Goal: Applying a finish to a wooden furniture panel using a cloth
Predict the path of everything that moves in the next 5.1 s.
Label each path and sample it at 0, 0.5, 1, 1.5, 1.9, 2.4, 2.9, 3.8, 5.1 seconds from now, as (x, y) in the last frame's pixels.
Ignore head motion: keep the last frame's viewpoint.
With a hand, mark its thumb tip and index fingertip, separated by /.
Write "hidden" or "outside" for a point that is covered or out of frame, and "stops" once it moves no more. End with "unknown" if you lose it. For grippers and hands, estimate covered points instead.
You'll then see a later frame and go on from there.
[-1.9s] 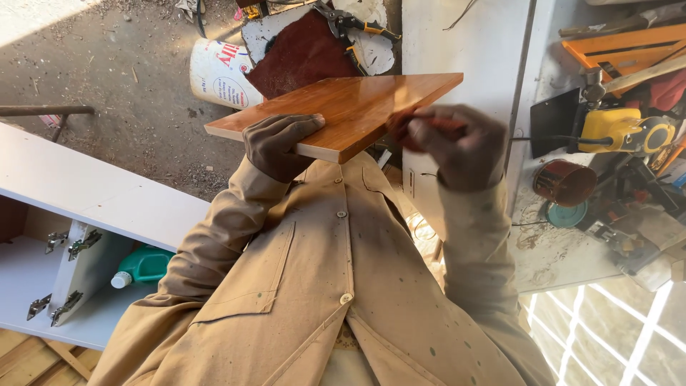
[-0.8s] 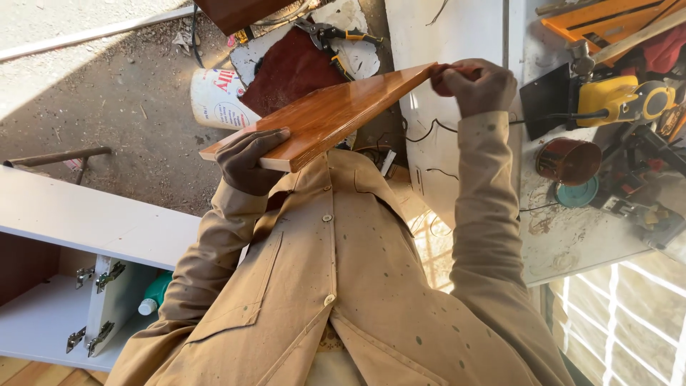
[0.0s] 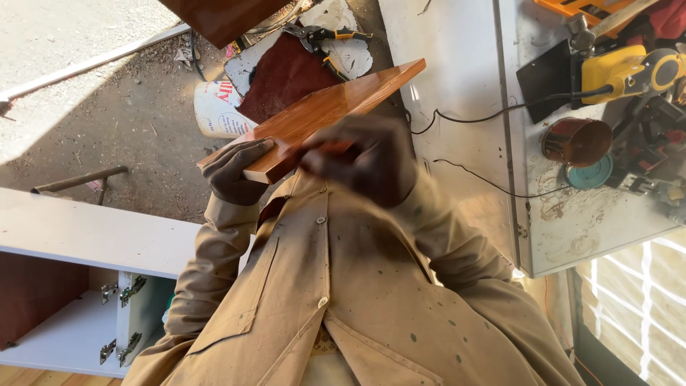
glossy wooden panel: (313, 116) (307, 120) (309, 117) (310, 118) (310, 119) (303, 119) (298, 119) (288, 97) (280, 98)
small red-stained cloth: (319, 152) (381, 104) (450, 57) (445, 64) (434, 61) (332, 131) (340, 129) (501, 143) (596, 151)
left hand: (276, 157)/(269, 146) (278, 156)/(270, 146) (284, 160)/(265, 144) (270, 148)/(263, 142) (271, 147)/(265, 144) (283, 153)/(272, 143) (293, 139)/(266, 116) (286, 101)/(265, 103) (218, 154)/(207, 143)
right hand: (302, 153)/(301, 142) (377, 96)/(377, 89) (453, 53)/(453, 48) (447, 52)/(453, 47) (437, 55)/(441, 49) (324, 131)/(323, 122) (331, 131)/(332, 112) (513, 139)/(515, 130) (600, 142)/(607, 144)

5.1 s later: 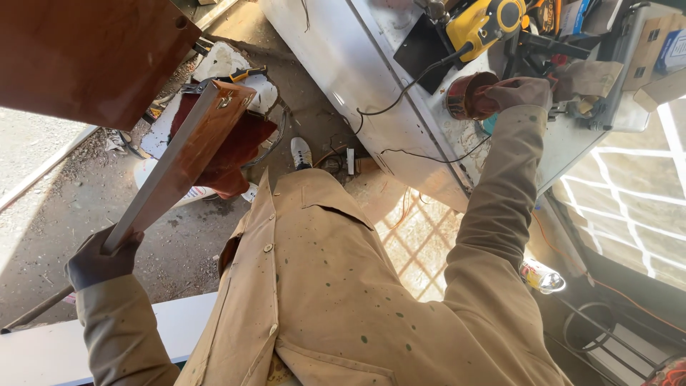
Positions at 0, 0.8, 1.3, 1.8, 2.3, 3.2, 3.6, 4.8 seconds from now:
glossy wooden panel: (184, 159) (179, 155) (182, 148) (186, 142) (194, 139) (169, 170) (162, 173) (181, 132)
small red-stained cloth: (488, 99) (496, 98) (485, 102) (517, 97) (543, 88) (131, 255) (133, 240) (143, 226)
left hand: (140, 234)/(125, 228) (155, 221)/(143, 216) (172, 216)/(161, 207) (187, 209)/(178, 195) (205, 203)/(200, 185) (186, 208)/(175, 196) (181, 211)/(176, 190) (180, 183)/(164, 168)
right hand: (487, 90)/(494, 89) (506, 91)/(503, 88) (495, 93)/(491, 93) (534, 97)/(526, 90) (554, 100)/(567, 89) (140, 259)/(126, 253) (143, 243)/(128, 240) (160, 230)/(151, 236)

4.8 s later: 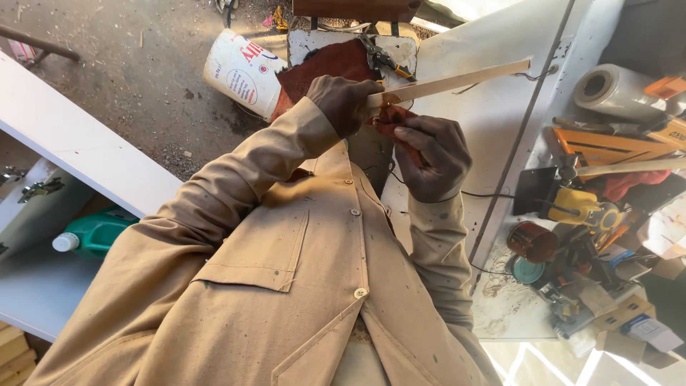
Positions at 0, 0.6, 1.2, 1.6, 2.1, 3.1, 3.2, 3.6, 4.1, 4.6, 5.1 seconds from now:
glossy wooden panel: (429, 87) (434, 82) (427, 87) (413, 97) (416, 99) (419, 99) (421, 99) (416, 101) (420, 106) (432, 100) (427, 99)
small red-stained cloth: (393, 121) (403, 120) (427, 119) (454, 107) (459, 108) (396, 129) (425, 122) (464, 117) (508, 145) (591, 268) (541, 251)
left hand: (375, 109)/(381, 90) (379, 105)/(386, 85) (383, 114)/(384, 97) (371, 125)/(375, 104) (369, 124)/(377, 107) (354, 122)/(371, 106) (350, 121)/(369, 106) (337, 122)/(367, 108) (349, 131)/(360, 112) (393, 126)/(399, 108) (390, 121)/(396, 104)
right hand: (394, 135)/(394, 133) (402, 133)/(408, 128) (428, 118)/(438, 109) (458, 105)/(465, 97) (458, 105)/(464, 97) (404, 127)/(410, 116) (418, 118)/(426, 109) (464, 109)/(461, 102) (508, 144)/(513, 139) (599, 274)/(608, 274) (546, 252)/(544, 243)

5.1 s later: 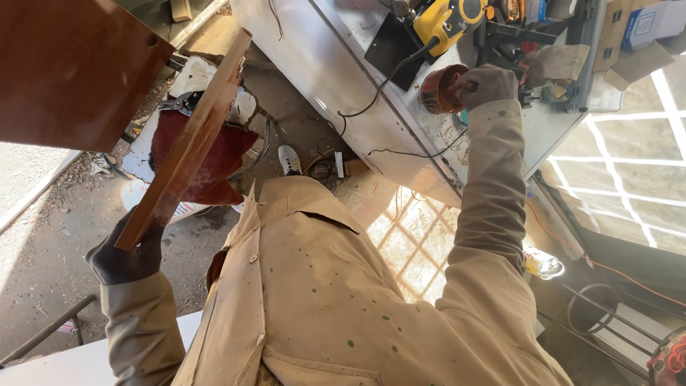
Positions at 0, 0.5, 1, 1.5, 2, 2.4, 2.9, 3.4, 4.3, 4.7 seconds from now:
glossy wooden panel: (191, 145) (190, 144) (192, 142) (189, 138) (190, 139) (191, 139) (192, 148) (192, 158) (184, 170) (184, 169)
small red-stained cloth: (461, 89) (469, 88) (460, 95) (460, 93) (454, 102) (479, 97) (484, 93) (230, 137) (194, 156) (161, 212)
left hand: (187, 196)/(175, 180) (167, 229)/(154, 216) (159, 225)/(146, 214) (157, 226)/(143, 215) (159, 225)/(144, 215) (173, 206)/(156, 194) (163, 211)/(143, 200) (162, 226)/(153, 217) (173, 226)/(163, 213) (170, 226)/(161, 214)
right hand: (466, 85)/(455, 80) (468, 90)/(473, 78) (457, 90)/(465, 82) (463, 87)/(470, 77) (455, 97)/(459, 88) (483, 100)/(492, 89) (492, 103)/(499, 90) (240, 147)/(236, 142) (207, 161)/(203, 162) (172, 209)/(165, 211)

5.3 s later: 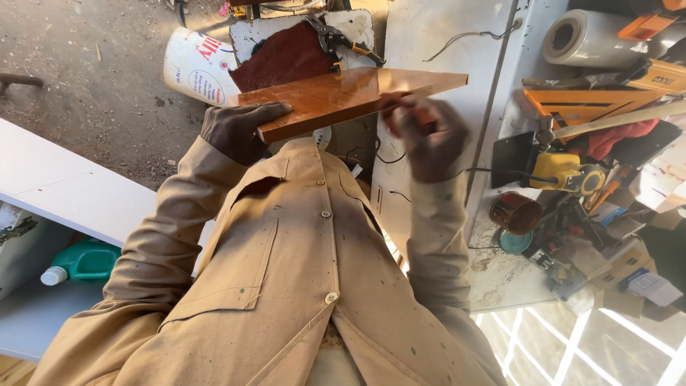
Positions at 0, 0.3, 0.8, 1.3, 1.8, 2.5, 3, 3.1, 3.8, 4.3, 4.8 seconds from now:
small red-stained cloth: (400, 113) (386, 116) (328, 143) (349, 136) (472, 98) (493, 99) (483, 96) (474, 97) (421, 110) (423, 113) (446, 102)
left hand: (281, 130)/(283, 114) (282, 132)/(284, 117) (283, 133)/(282, 115) (287, 134)/(286, 116) (265, 129)/(281, 111) (262, 125)/(277, 110) (271, 128)/(281, 113) (270, 124)/(283, 111) (268, 124)/(283, 112) (267, 126)/(278, 113) (283, 126)/(286, 113)
right hand: (392, 110)/(395, 102) (381, 109)/(385, 102) (330, 138)/(336, 125) (346, 128)/(351, 119) (479, 93)/(483, 89) (502, 95)/(506, 93) (486, 93)/(492, 84) (478, 92)/(483, 85) (426, 105)/(432, 97) (432, 104)/(437, 96) (443, 97)/(450, 91)

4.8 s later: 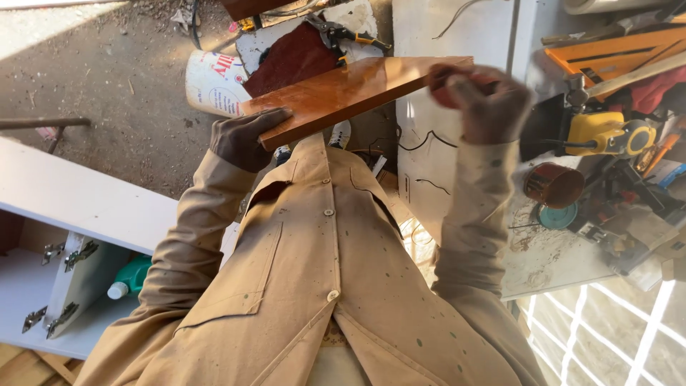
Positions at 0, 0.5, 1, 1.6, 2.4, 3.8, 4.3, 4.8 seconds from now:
glossy wooden panel: (345, 93) (351, 88) (353, 82) (361, 89) (367, 101) (361, 92) (349, 90) (347, 86)
small red-stained cloth: (449, 84) (300, 150) (548, 133) (572, 195) (579, 204) (359, 141) (329, 136) (315, 135)
left hand: (287, 131)/(288, 118) (288, 129)/(301, 112) (287, 128)/(294, 106) (295, 121)/(291, 101) (304, 132)/(301, 111) (307, 128)/(319, 110) (322, 127)/(322, 109) (324, 123)/(322, 107)
right hand: (445, 79)/(452, 71) (299, 149)/(300, 138) (556, 137)/(563, 129) (582, 200)/(586, 194) (580, 208)/(591, 204) (369, 153)/(375, 140) (337, 141)/(333, 138) (324, 140)/(319, 137)

